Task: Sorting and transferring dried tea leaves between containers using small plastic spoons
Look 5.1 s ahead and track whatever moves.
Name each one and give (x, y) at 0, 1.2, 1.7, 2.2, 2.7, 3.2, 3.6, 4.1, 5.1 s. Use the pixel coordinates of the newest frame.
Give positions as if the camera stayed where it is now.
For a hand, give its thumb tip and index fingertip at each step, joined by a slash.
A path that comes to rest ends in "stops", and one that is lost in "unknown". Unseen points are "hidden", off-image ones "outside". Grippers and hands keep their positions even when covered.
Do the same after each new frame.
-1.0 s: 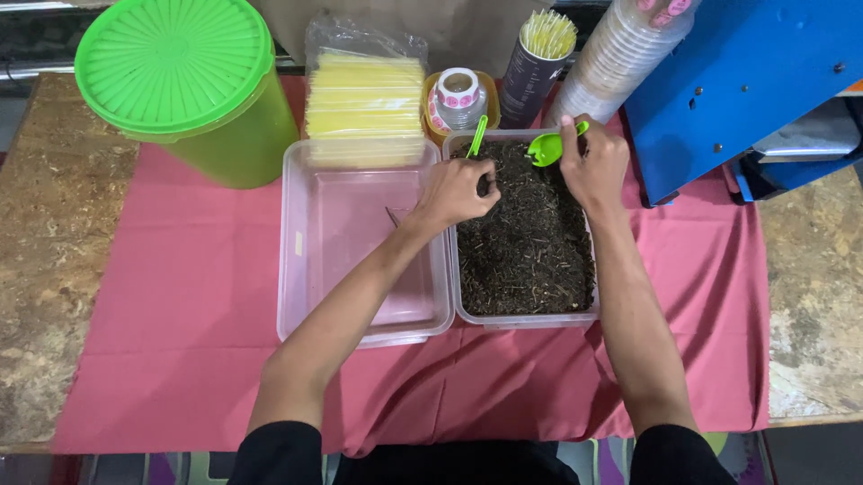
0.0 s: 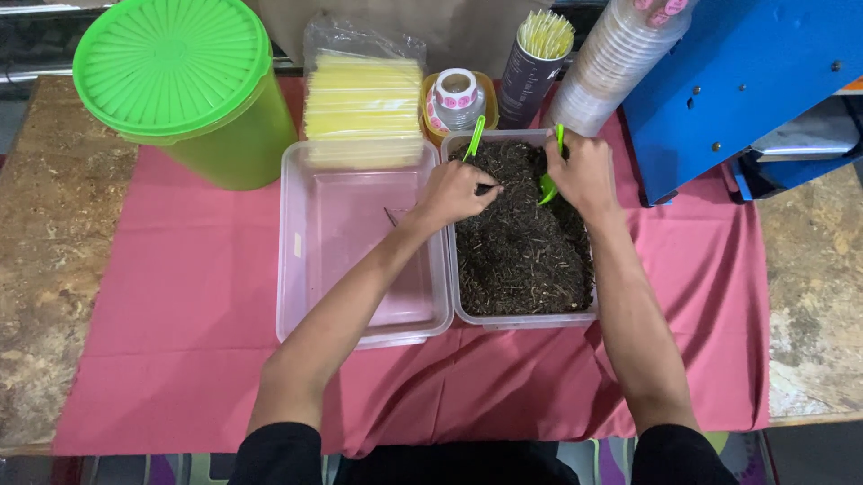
green plastic spoon: (554, 167) (558, 156) (540, 151) (561, 139) (543, 142) (512, 181) (492, 240) (502, 205) (544, 129)
left hand: (496, 190)/(498, 186) (489, 159)/(490, 164) (488, 156)/(483, 160) (490, 161)/(486, 160) (474, 147)/(478, 147) stops
right hand: (554, 135)/(560, 154) (578, 116)/(576, 149) (553, 120)/(559, 148) (576, 112)/(579, 134) (556, 134)/(542, 129) (531, 170)/(512, 170) (505, 231)/(486, 238) (516, 197)/(508, 203) (566, 117)/(554, 125)

